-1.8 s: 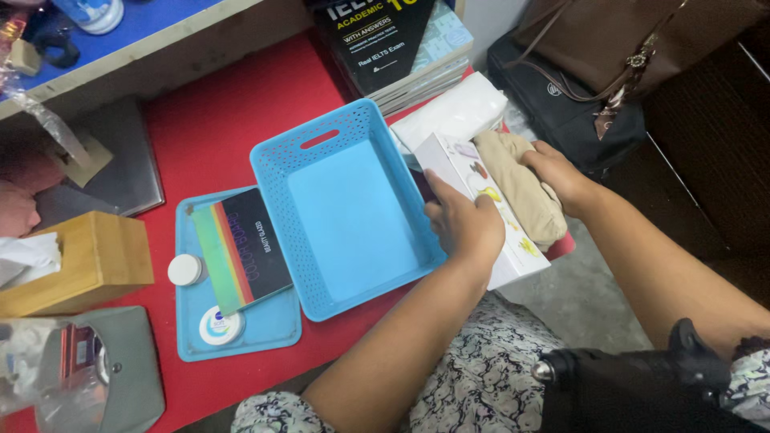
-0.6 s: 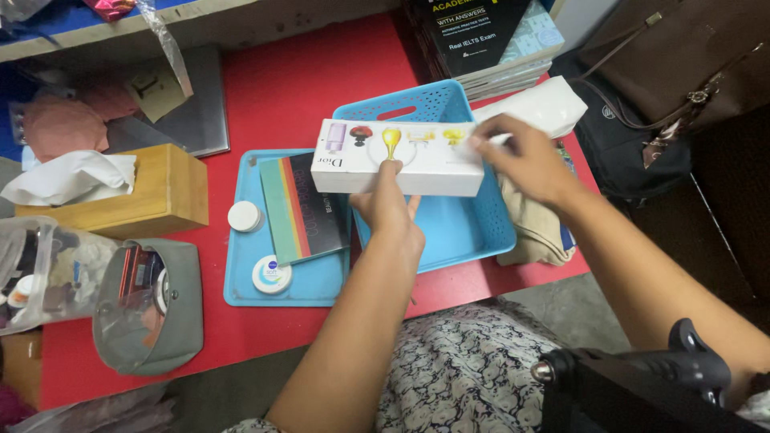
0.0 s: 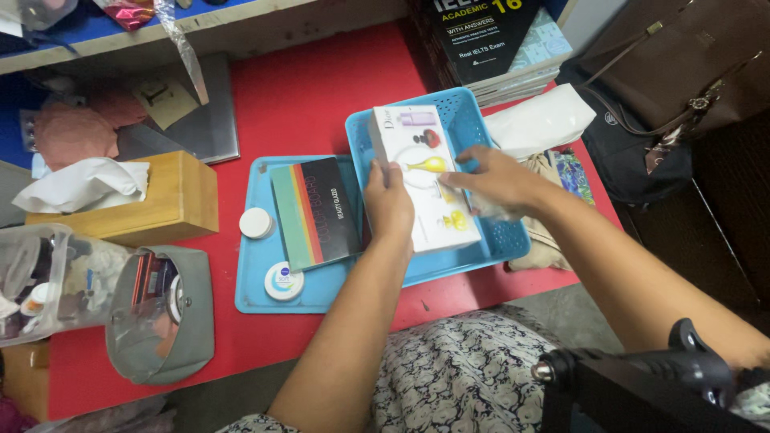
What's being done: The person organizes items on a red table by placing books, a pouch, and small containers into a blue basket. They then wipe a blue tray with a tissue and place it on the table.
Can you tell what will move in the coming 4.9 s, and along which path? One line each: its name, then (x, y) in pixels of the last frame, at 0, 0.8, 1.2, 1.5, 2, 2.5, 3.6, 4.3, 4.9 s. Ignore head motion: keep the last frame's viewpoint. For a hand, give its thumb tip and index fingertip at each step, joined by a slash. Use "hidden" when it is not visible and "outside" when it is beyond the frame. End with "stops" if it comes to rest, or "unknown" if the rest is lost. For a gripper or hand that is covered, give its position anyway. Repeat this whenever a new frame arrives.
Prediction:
white Dior perfume box: (426, 176) (405, 204) (400, 208) (398, 201) (398, 202) (398, 203) (400, 212) stops
black eyeshadow palette with colored stripes: (314, 213) (314, 213) (314, 213) (314, 213) (314, 213) (314, 213) (314, 213) (313, 211) (318, 186)
crumpled white tissue: (490, 209) (462, 235) (462, 234) (455, 227) (457, 228) (466, 240) hidden hidden (430, 207)
left hand: (393, 164)/(378, 157) (370, 182)/(368, 161) (357, 184)/(361, 163) (361, 184)/(368, 166) (362, 177)/(367, 164) (358, 174)/(365, 165) (326, 186)/(324, 174) (359, 227)/(310, 185) (366, 199)/(309, 161)
right hand: (446, 178)/(461, 168) (424, 202)/(428, 196) (421, 211)/(429, 200) (420, 200)/(427, 179) (422, 207)/(429, 164) (437, 221)/(432, 182) (431, 208)/(431, 174) (400, 180)/(399, 178) (396, 157)/(387, 169)

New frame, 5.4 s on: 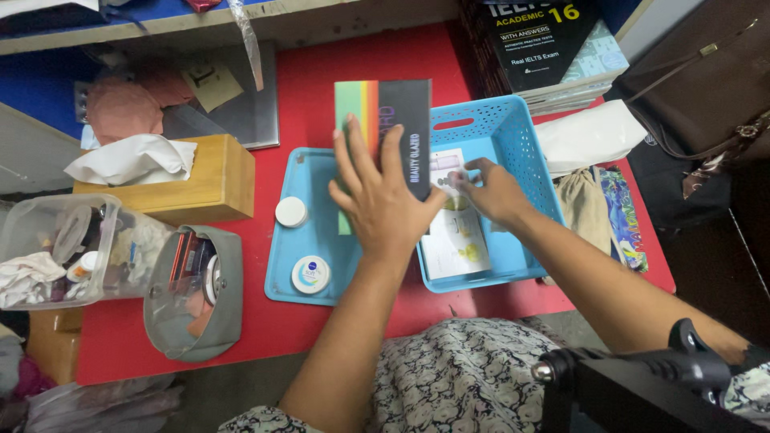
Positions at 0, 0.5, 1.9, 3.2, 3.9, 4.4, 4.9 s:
white Dior perfume box: (452, 216) (460, 231) (458, 232) (459, 233) (435, 161) stops
black eyeshadow palette with colored stripes: (383, 154) (410, 166) (408, 165) (407, 165) (438, 174) (466, 211) (458, 224)
crumpled white tissue: hidden hidden (501, 187) (503, 211) (501, 205) (525, 226) (518, 239)
left hand: (444, 190)/(395, 129) (459, 200)/(420, 139) (461, 198)/(418, 142) (455, 202)/(419, 142) (490, 207)/(452, 145) (423, 174)/(404, 145) (410, 194)/(401, 177)
right hand: (454, 184)/(470, 166) (447, 191)/(445, 145) (455, 177)/(466, 165) (460, 214)/(466, 162) (467, 162)/(457, 154) (485, 195)/(480, 183) (472, 211)/(474, 179)

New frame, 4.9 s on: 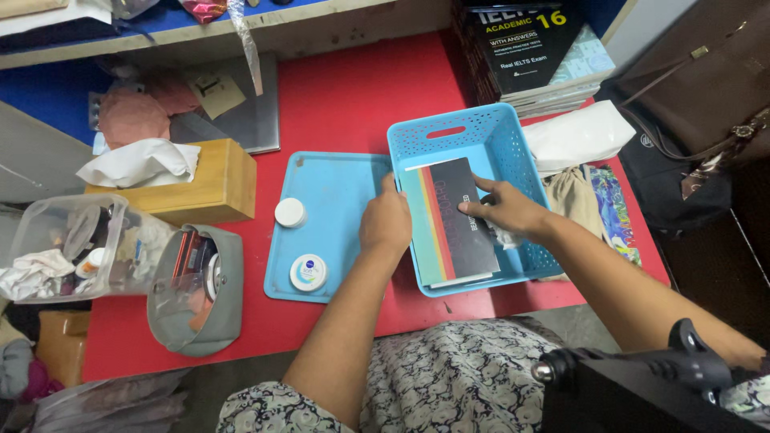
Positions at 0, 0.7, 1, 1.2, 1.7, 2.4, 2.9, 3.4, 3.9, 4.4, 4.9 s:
crumpled white tissue: (508, 236) (503, 222) (485, 193) (506, 182) (517, 199) (431, 188) (329, 203) (325, 190) (357, 211) stops
beige drawstring pouch: (574, 207) (574, 207) (574, 207) (574, 207) (574, 207) (574, 207) (574, 207) (574, 207) (574, 207) (585, 231) (602, 236)
left hand: (401, 193)/(392, 177) (403, 189)/(386, 162) (497, 208)/(493, 164) (502, 196)/(517, 161) (546, 188)/(524, 188) (430, 176)/(426, 164) (335, 212)/(313, 187) (373, 177)/(371, 178) (523, 157)/(510, 168) (551, 175)/(541, 180) (552, 182)/(545, 190)
right hand: (462, 208)/(464, 178) (480, 181)/(489, 167) (493, 185)/(503, 167) (527, 182)/(536, 178) (567, 228)/(612, 199) (512, 165)/(520, 157) (426, 172)/(429, 166) (458, 171)/(460, 166) (569, 187)/(574, 181) (573, 226)/(611, 202) (608, 211)/(601, 218)

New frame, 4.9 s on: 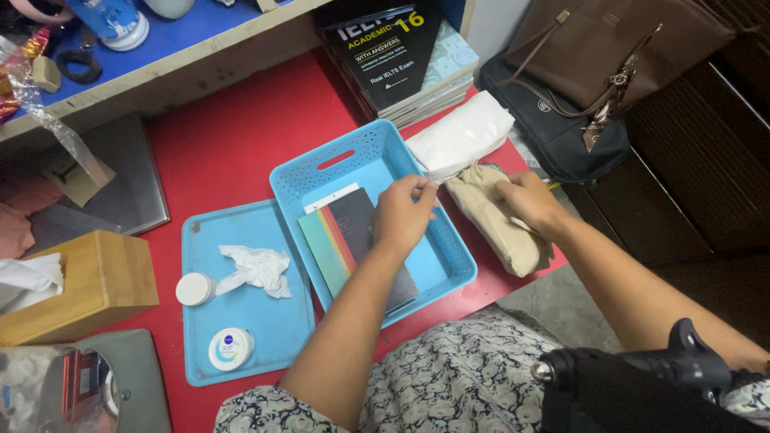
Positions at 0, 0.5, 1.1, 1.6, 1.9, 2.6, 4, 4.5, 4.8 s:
white zippered pouch: (461, 135) (461, 135) (461, 135) (469, 134) (470, 137) (502, 114) (403, 212) (413, 235) (413, 236)
blue pouch with painted pattern: hidden hidden (526, 238) (512, 217) (514, 221) (518, 228) (492, 203) stops
beige drawstring pouch: (498, 218) (498, 223) (496, 230) (484, 254) stops
left hand: (434, 184)/(434, 192) (482, 190)/(468, 204) (469, 191)/(466, 188) (464, 170)/(443, 124) (466, 175)/(443, 114) (493, 140)/(460, 102) (386, 208)/(375, 211) (414, 243)/(373, 183) (417, 230)/(394, 182)
right hand: (497, 193)/(495, 200) (502, 195)/(486, 188) (482, 208)/(483, 181) (474, 207)/(479, 198) (473, 209)/(480, 201) (487, 186)/(484, 183) (413, 192)/(416, 177) (425, 224)/(404, 190) (422, 192)/(433, 170)

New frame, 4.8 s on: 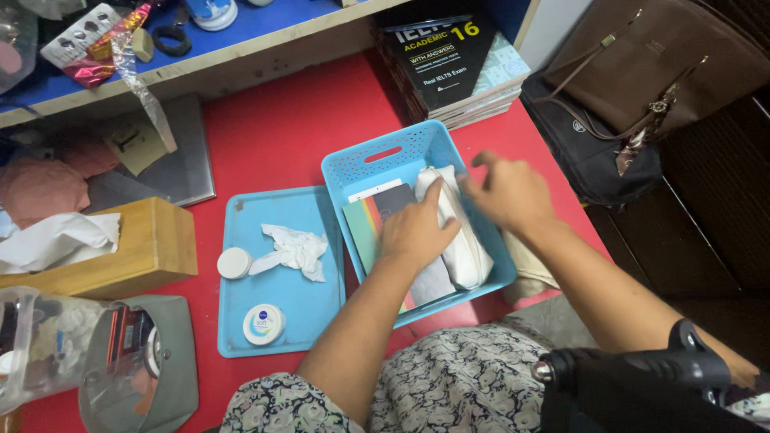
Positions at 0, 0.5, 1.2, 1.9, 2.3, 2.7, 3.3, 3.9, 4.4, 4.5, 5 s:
blue pouch with painted pattern: (531, 205) (525, 206) (520, 192) (521, 206) (530, 214) (547, 200) (414, 208) (375, 255) (383, 258) stops
beige drawstring pouch: (529, 267) (529, 267) (529, 267) (529, 267) (529, 267) (529, 267) (529, 267) (529, 267) (529, 267) (529, 267) (505, 238)
left hand: (456, 225)/(437, 176) (478, 222)/(456, 179) (468, 202)/(458, 181) (472, 203)/(469, 199) (470, 204)/(465, 200) (471, 201)/(467, 198) (403, 183)/(404, 192) (366, 236)/(336, 228) (376, 240)/(349, 204) (383, 229)/(357, 198) (418, 231)/(402, 210)
right hand: (464, 188)/(477, 168) (495, 216)/(529, 188) (521, 199)/(523, 198) (510, 220)/(530, 192) (529, 208)/(536, 204) (560, 172)/(553, 180) (416, 174)/(412, 182) (375, 236)/(382, 225) (405, 190)/(418, 177) (436, 175)/(443, 166) (481, 227)/(510, 193)

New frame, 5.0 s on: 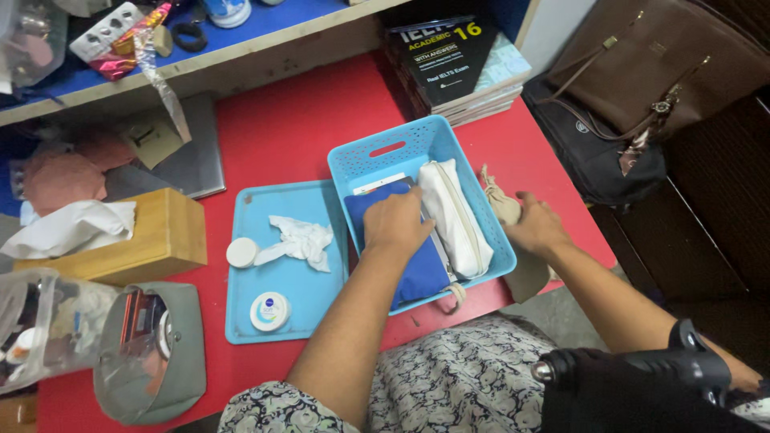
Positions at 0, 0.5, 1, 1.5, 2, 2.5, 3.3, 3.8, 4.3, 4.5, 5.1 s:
crumpled white tissue: (301, 242) (301, 242) (301, 242) (301, 242) (301, 242) (301, 242) (301, 242) (301, 242) (301, 242) (301, 242) (260, 248)
beige drawstring pouch: (517, 235) (526, 216) (444, 202) (428, 221) (433, 187) (397, 169) (396, 166) (396, 167) (397, 168) (398, 167) (388, 168)
left hand: (431, 225)/(416, 204) (421, 227)/(417, 204) (413, 222)/(403, 206) (398, 211)/(391, 192) (397, 189)/(383, 167) (361, 172)/(342, 174) (382, 184)/(378, 189) (378, 185)/(373, 179) (398, 196)/(366, 165) (398, 196)/(367, 167) (306, 219)/(304, 219)
right hand: (493, 223)/(523, 191) (517, 194)/(525, 180) (436, 172)/(447, 152) (407, 211)/(424, 160) (405, 203)/(404, 175) (417, 201)/(401, 147) (435, 174)/(419, 156) (404, 202)/(406, 149) (407, 202)/(433, 144) (407, 203)/(432, 146) (365, 233)/(356, 203)

